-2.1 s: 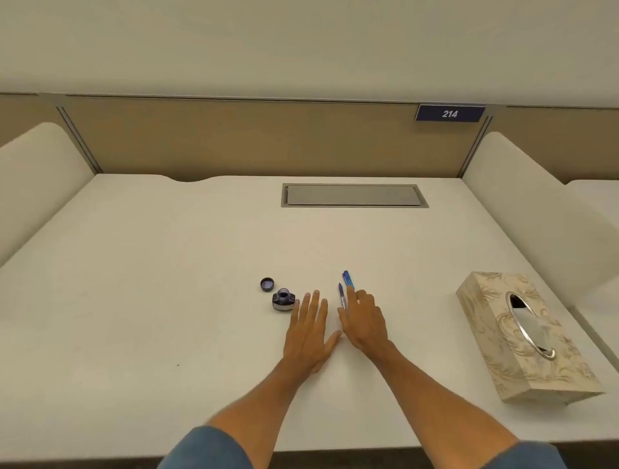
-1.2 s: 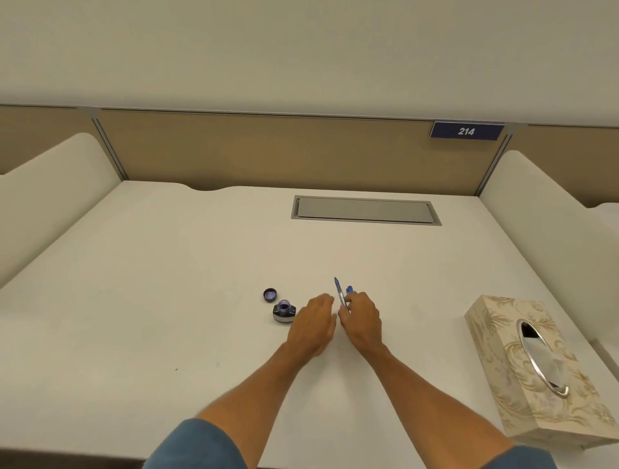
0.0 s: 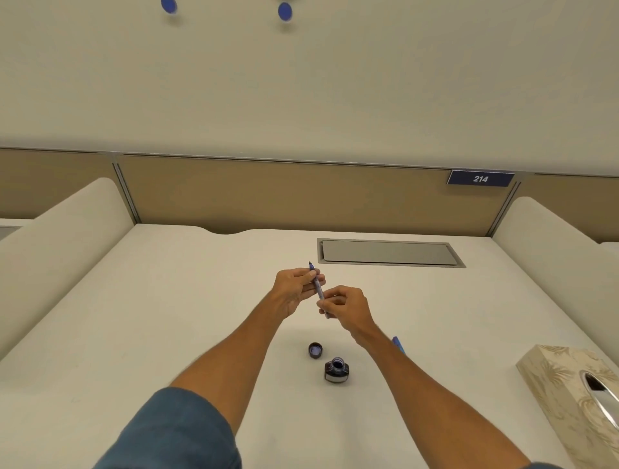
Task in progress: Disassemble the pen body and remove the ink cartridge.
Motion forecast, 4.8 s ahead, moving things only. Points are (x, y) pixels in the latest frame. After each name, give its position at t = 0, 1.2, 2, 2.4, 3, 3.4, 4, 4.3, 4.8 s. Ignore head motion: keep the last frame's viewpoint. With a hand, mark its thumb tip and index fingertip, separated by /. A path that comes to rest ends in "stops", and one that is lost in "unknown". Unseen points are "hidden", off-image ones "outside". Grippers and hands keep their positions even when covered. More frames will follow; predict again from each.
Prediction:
blue pen nib section with red-tipped ink cartridge: (314, 275) (312, 275) (321, 279) (324, 279) (330, 281) (334, 283) stops
silver-grey pen barrel: (322, 298) (318, 304) (330, 307) (334, 308) (343, 311) (345, 314) (346, 316) (348, 316) (356, 330)
left hand: (313, 277)/(318, 277) (309, 275)/(316, 275) (317, 277)/(324, 278) (320, 279)/(328, 279) (327, 281)/(334, 281) (329, 282)/(336, 282) (331, 283)/(339, 283) (330, 282)/(339, 282) (326, 277)/(334, 276)
right hand: (318, 304)/(322, 300) (316, 295)/(313, 297) (330, 298)/(326, 297) (331, 299)/(330, 299) (337, 304)/(341, 301) (340, 305)/(341, 304) (341, 304)/(340, 303) (341, 310)/(344, 304) (352, 329)/(351, 324)

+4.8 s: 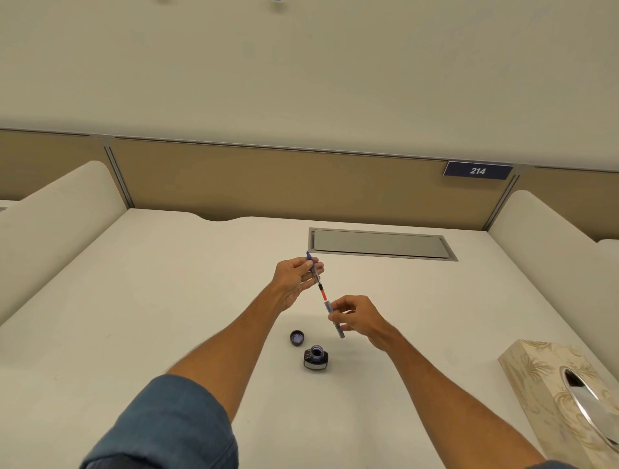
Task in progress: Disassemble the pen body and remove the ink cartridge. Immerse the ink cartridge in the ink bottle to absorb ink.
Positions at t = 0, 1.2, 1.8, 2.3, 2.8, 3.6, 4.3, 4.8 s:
blue pen nib section with red-tipped ink cartridge: (316, 276) (325, 305) (328, 301) (320, 282) (325, 282) (326, 303) (319, 331) (319, 340)
silver-grey pen barrel: (335, 319) (371, 356) (374, 365) stops
left hand: (309, 266)/(317, 265) (321, 295)/(328, 295) (322, 290)/(329, 290) (312, 276)/(320, 273) (303, 253)/(321, 277) (325, 306)/(326, 298) (321, 333)/(321, 323) (317, 357)/(321, 335)
right hand: (332, 318)/(331, 313) (369, 357)/(376, 346) (351, 310)/(356, 316) (331, 297)/(331, 295) (344, 273)/(343, 272) (330, 280)/(329, 275) (320, 306)/(320, 301) (319, 320)/(320, 315)

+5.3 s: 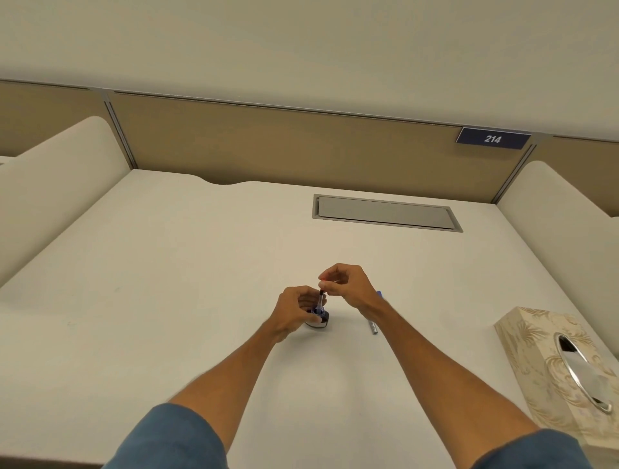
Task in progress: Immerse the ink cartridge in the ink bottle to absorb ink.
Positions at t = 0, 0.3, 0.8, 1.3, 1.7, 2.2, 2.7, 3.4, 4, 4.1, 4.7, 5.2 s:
left hand: (318, 325)/(323, 300) (323, 323)/(324, 300) (322, 311)/(324, 299) stops

